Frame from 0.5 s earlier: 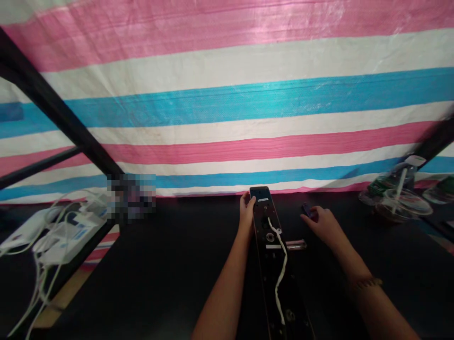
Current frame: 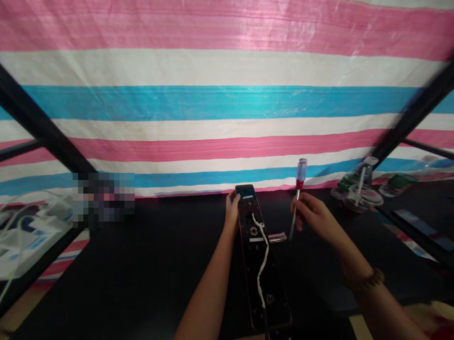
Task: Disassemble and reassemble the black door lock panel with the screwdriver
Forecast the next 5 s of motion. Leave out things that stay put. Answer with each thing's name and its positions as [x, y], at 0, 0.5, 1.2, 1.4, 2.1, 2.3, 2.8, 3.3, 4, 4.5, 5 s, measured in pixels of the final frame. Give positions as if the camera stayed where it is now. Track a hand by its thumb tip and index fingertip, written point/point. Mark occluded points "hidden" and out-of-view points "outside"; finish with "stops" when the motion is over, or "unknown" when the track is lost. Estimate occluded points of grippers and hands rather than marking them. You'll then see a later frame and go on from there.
purple and red handled screwdriver: [298, 193] [261, 201] [256, 211] [256, 218] [255, 230] [251, 227] [253, 222] [261, 220] [254, 222] [255, 214] [267, 222]
left hand: [240, 194]/[236, 192] [240, 195]/[237, 192] [242, 196]/[236, 190] [243, 195]/[237, 188] [242, 197]/[236, 189] [242, 197]/[236, 189] [242, 196]/[236, 189] [245, 236]/[250, 228] [249, 238]/[251, 234] [250, 239]/[250, 231] [248, 239]/[249, 235]
right hand: [292, 205]/[293, 213] [253, 211]/[250, 216] [249, 221]/[244, 229] [249, 228]/[244, 237] [245, 235]/[243, 241] [246, 234]/[243, 242] [245, 232]/[242, 233] [252, 228]/[247, 234] [248, 230]/[240, 235] [250, 226]/[240, 228] [255, 227]/[249, 231]

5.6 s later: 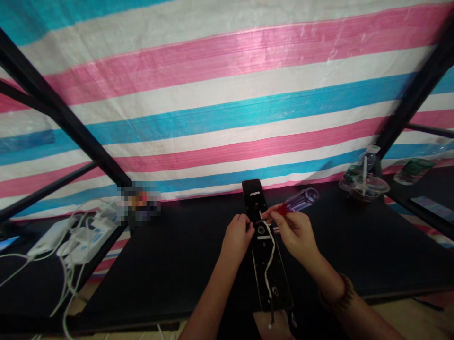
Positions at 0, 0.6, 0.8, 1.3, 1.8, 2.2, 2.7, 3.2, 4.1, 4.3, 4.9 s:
purple and red handled screwdriver: [285, 208] [299, 209] [301, 210] [295, 210] [295, 210] [296, 205] [279, 162] [270, 162] [278, 160] [277, 161] [272, 161]
left hand: [249, 225]/[251, 227] [251, 226]/[253, 226] [249, 227]/[253, 227] [248, 226]/[251, 227] [248, 227]/[249, 230] [224, 233]/[226, 233] [243, 233]/[242, 223] [254, 241]/[252, 224] [253, 239]/[247, 226] stops
right hand: [272, 214]/[264, 219] [286, 214]/[278, 219] [286, 215]/[279, 220] [282, 215]/[275, 220] [282, 214]/[275, 219] [283, 208]/[278, 212] [272, 164]/[268, 169] [264, 164]/[262, 170] [271, 164]/[267, 169] [272, 165]/[267, 170] [266, 165]/[263, 169]

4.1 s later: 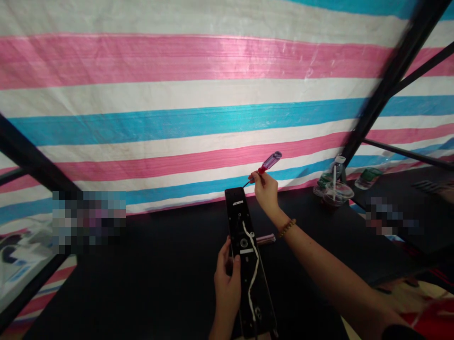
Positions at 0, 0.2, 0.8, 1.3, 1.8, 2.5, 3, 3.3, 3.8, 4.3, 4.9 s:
purple and red handled screwdriver: [261, 170] [260, 171] [255, 171] [256, 169] [256, 162] [246, 166] [246, 162] [249, 162] [242, 160] stops
right hand: [255, 174]/[251, 179] [255, 175]/[250, 179] [250, 175]/[246, 179] [251, 173]/[247, 177] [250, 168]/[247, 173] [242, 172]/[240, 176] [242, 170]/[238, 172] [240, 169]/[243, 171] [238, 166]/[240, 169] [239, 168]/[242, 169] [241, 170]/[240, 173]

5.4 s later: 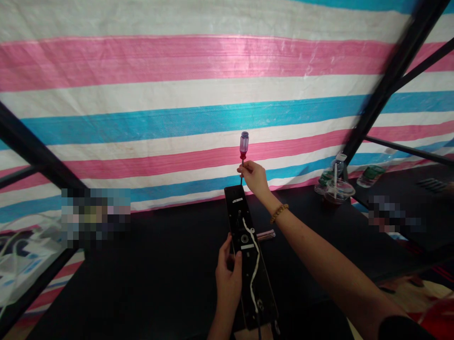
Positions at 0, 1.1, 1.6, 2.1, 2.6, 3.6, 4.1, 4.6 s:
black lock back plate: [250, 256] [250, 256] [250, 256] [250, 256] [250, 256] [250, 257] [262, 256] [315, 234]
purple and red handled screwdriver: [243, 156] [245, 160] [255, 159] [240, 199] [284, 211] [297, 218] stops
left hand: [238, 250]/[230, 237] [238, 250]/[230, 237] [239, 251]/[231, 237] [221, 244]/[221, 236] [210, 243]/[213, 242] [203, 247]/[205, 242] [242, 261]/[241, 243] [245, 255]/[241, 237]
right hand: [240, 168]/[240, 170] [242, 169]/[239, 171] [248, 166]/[245, 169] [247, 207]/[244, 210] [286, 218]/[289, 225] [237, 215]/[231, 214] [257, 243]/[250, 239] [303, 222]/[293, 223]

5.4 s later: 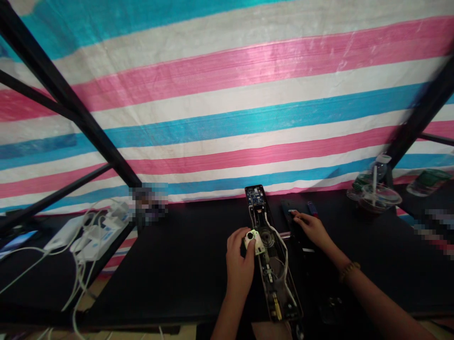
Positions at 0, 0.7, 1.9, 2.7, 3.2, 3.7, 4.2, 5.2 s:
small metal bracket with hole: [254, 242] [243, 264] hidden [235, 266] stops
left hand: [250, 241]/[250, 233] [240, 257]/[243, 250] [257, 236]/[259, 233] [256, 236]/[251, 221] stops
right hand: [295, 219]/[292, 220] [265, 241]/[256, 232] [292, 242]/[287, 240] [256, 221]/[254, 216] [257, 223]/[254, 223] [258, 224]/[255, 227] [257, 221]/[254, 223] [259, 227]/[255, 227]

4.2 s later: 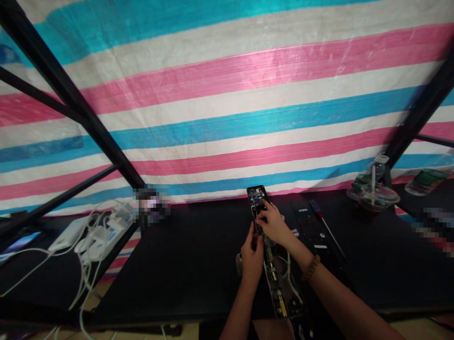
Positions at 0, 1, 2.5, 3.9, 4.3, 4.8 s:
thick white cable: [289, 264] [289, 264] [289, 264] [310, 242] [276, 197] hidden
right hand: [260, 220]/[257, 222] [261, 226]/[257, 226] [258, 217]/[251, 204] [268, 205]/[262, 201] [285, 198]/[282, 197] [274, 206]/[274, 201]

